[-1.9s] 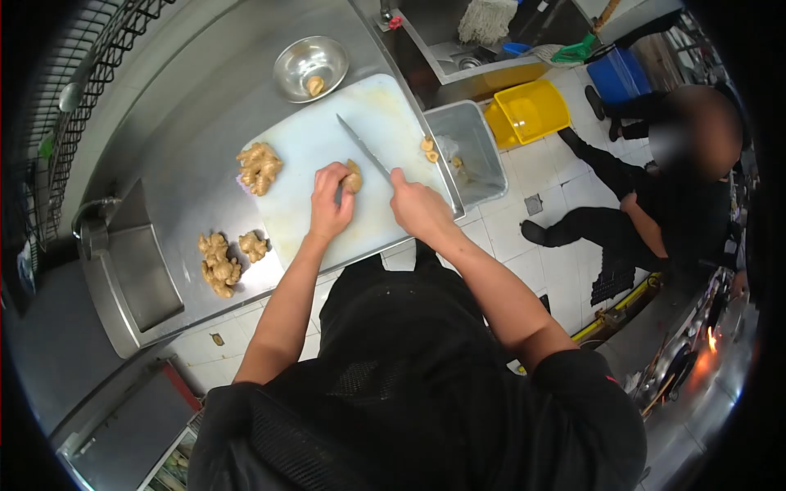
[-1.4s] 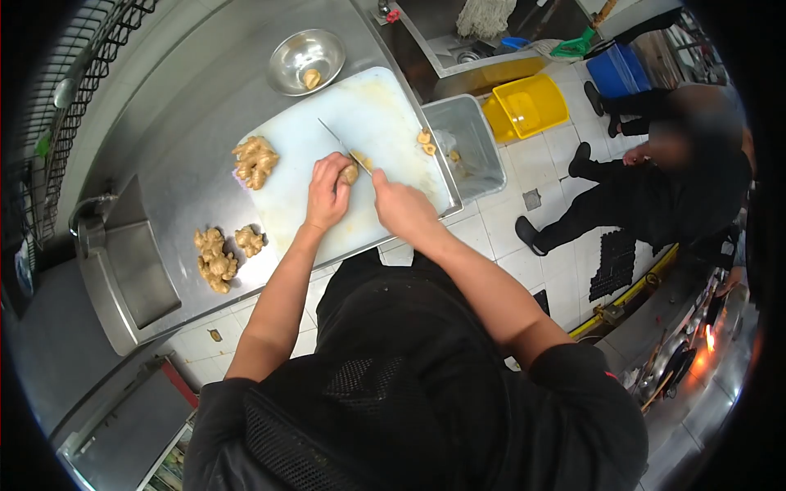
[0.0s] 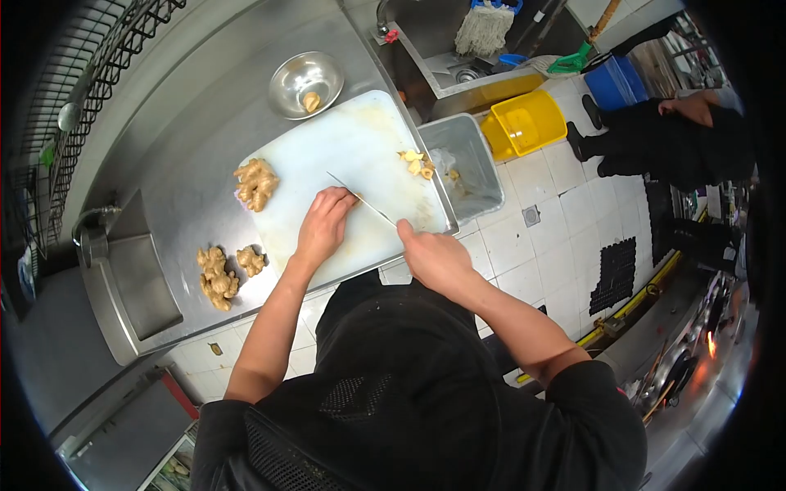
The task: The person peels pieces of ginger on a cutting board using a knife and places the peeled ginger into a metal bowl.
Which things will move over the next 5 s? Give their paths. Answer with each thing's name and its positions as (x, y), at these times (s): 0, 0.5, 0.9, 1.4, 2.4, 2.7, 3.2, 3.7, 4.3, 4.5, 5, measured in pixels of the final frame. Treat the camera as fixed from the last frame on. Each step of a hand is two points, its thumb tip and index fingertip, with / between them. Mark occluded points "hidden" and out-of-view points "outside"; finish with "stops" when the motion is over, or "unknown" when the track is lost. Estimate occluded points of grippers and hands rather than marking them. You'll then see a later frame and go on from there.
kitchen knife: (368, 204) (441, 160) (371, 216) (446, 184) (368, 207) (360, 219) (356, 199) (359, 217) (360, 222) (351, 207) (360, 194)
small ginger chunk: (349, 200) (314, 191) (313, 195) (310, 194) (348, 207) (346, 216) (350, 210) stops
left hand: (345, 210)/(352, 198) (311, 188)/(306, 176) (309, 196)/(306, 184) (314, 226)/(311, 212) (348, 217)/(343, 200) stops
right hand: (414, 245)/(410, 231) (441, 199)/(444, 190) (395, 243)/(399, 236) (443, 215)/(445, 211) (406, 247)/(404, 227) (405, 263)/(401, 241) (395, 231)/(391, 217) (403, 260)/(402, 240) (404, 267)/(402, 244) (394, 252)/(394, 231) (385, 223)/(384, 210)

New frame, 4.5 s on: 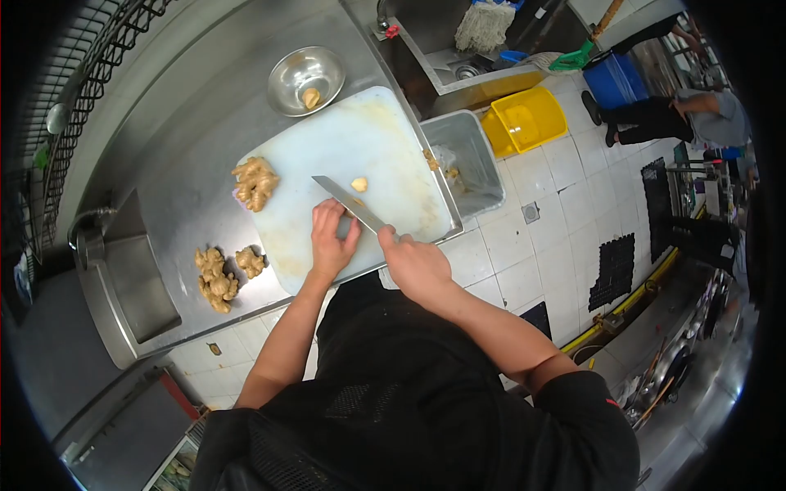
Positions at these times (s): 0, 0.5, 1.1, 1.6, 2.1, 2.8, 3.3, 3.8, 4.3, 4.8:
kitchen knife: (354, 206) (362, 193) (370, 220) (370, 198) (369, 206) (396, 195) (362, 217) (362, 190) (360, 221) (357, 195)
right hand: (398, 252)/(398, 231) (388, 222)/(387, 209) (408, 264)/(408, 243) (391, 229)/(394, 221) (402, 250)/(402, 237) (422, 243)/(425, 225) (406, 259)/(400, 231) (392, 217)/(387, 202) (402, 261)/(393, 231) (393, 242)/(389, 220)

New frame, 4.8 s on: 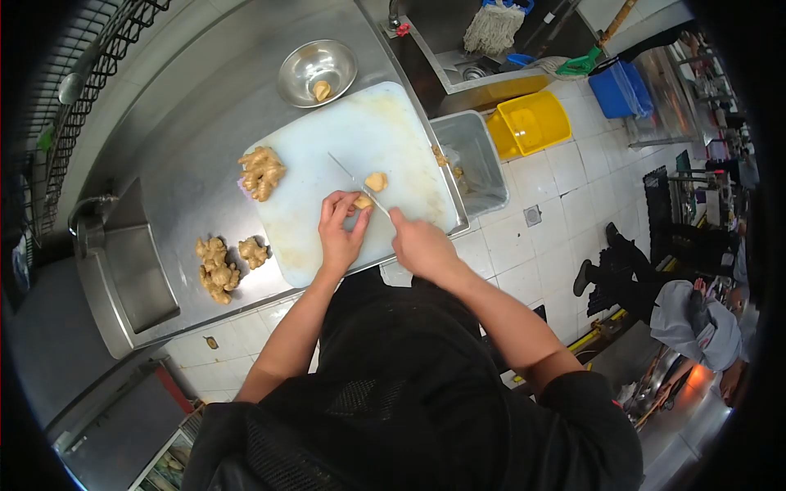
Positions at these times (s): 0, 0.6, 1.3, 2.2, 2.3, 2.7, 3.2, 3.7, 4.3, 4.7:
kitchen knife: (365, 188) (366, 205) (366, 196) (423, 181) (425, 181) (420, 183) (355, 201) (343, 201) (402, 193) (383, 194)
small ginger chunk: (361, 201) (352, 212) (354, 211) (329, 158) (314, 113) (305, 77) stops
large knobby ginger root: (262, 172) (262, 172) (262, 172) (262, 172) (262, 172) (274, 170) (303, 180) (301, 178) (274, 172) (274, 172)
elongated ginger piece: hidden hidden hidden hidden hidden hidden hidden hidden (339, 175) (368, 190)
left hand: (366, 207)/(357, 192) (354, 222)/(349, 205) (359, 215)/(350, 201) (337, 156)/(322, 141) (315, 119)/(300, 107) (272, 181)/(271, 145) (305, 196)/(293, 162) (300, 194)/(290, 161) (327, 180)/(329, 164) (363, 193)/(363, 183)
right hand: (399, 235)/(396, 214) (409, 249)/(404, 226) (397, 231)/(393, 214) (441, 219)/(444, 206) (442, 219)/(444, 205) (439, 221)/(442, 214) (399, 240)/(403, 228) (391, 225)/(390, 216) (425, 231)/(430, 217) (419, 238)/(421, 223)

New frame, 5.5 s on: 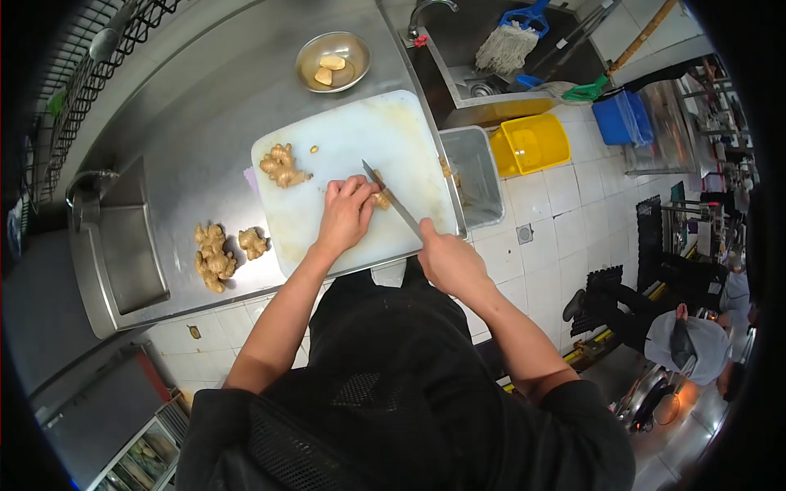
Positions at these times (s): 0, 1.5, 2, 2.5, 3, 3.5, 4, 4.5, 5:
kitchen knife: (397, 205) (391, 210) (383, 184) (440, 175) (396, 204) (394, 208) (390, 205) (379, 187) (383, 202)
elongated ginger piece: (378, 196) (380, 207) (381, 207) (381, 207) (380, 205) (376, 209) (373, 210) (376, 210) (381, 221)
left hand: (371, 198)/(376, 188) (376, 205)/(371, 190) (376, 205)/(371, 189) (375, 206)/(377, 198) (377, 205)/(382, 196) (381, 205)/(380, 196) (383, 206)/(378, 197) (383, 208)/(377, 197) (380, 208)/(373, 204)
right hand: (425, 245)/(427, 233) (419, 263)/(425, 252) (408, 220)/(412, 209) (453, 225)/(461, 216) (424, 252)/(427, 239) (425, 256)/(425, 244) (419, 249)/(422, 238) (406, 230)/(410, 218) (412, 253)/(414, 240)

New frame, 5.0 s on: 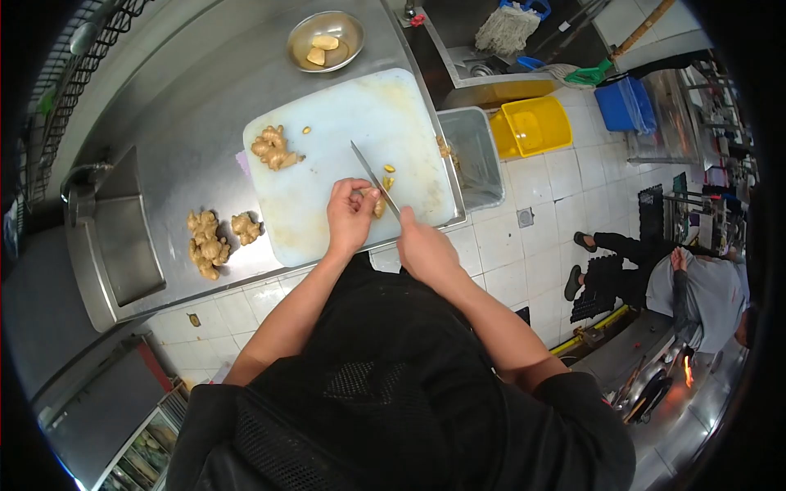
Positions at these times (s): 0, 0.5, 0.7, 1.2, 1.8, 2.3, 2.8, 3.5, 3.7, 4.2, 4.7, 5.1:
kitchen knife: (378, 183) (453, 159) (428, 162) (377, 215) (376, 210) (366, 174) (382, 214) (366, 182) (370, 173) (379, 202) (376, 169) (380, 195)
elongated ginger piece: (376, 203) (360, 207) (367, 201) (362, 198) (364, 195) (369, 197) (373, 202) stops
left hand: (375, 189)/(368, 185) (354, 210)/(350, 196) (365, 210)/(357, 191) (364, 211)/(359, 191) (363, 209)/(359, 191) (368, 207)/(360, 189) stops
right hand: (408, 235)/(410, 222) (455, 196)/(462, 186) (442, 211)/(447, 196) (421, 257)/(413, 225) (424, 248)/(409, 219) (410, 215)/(398, 189) (420, 265)/(414, 231) (406, 221)/(402, 206) (401, 201)/(400, 194) (424, 242)/(422, 231) (405, 207)/(409, 201) (424, 225)/(420, 217)

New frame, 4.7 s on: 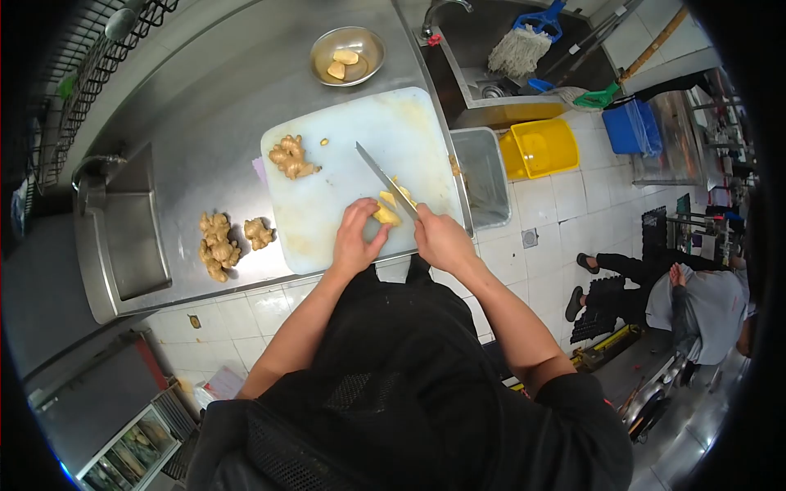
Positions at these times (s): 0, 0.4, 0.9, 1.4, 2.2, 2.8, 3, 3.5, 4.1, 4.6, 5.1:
kitchen knife: (391, 184) (393, 209) (372, 190) (400, 207) (441, 186) (392, 207) (397, 204) (391, 188) (385, 193) (405, 228) (404, 214)
right hand: (417, 223)/(420, 216) (434, 241)/(431, 233) (409, 219)/(404, 209) (433, 252)/(432, 240) (460, 232)/(464, 224) (430, 247)/(428, 232) (438, 238)/(435, 232) (418, 208)/(415, 204) (424, 222)/(424, 217) (440, 276)/(442, 256) (435, 254)/(436, 245)

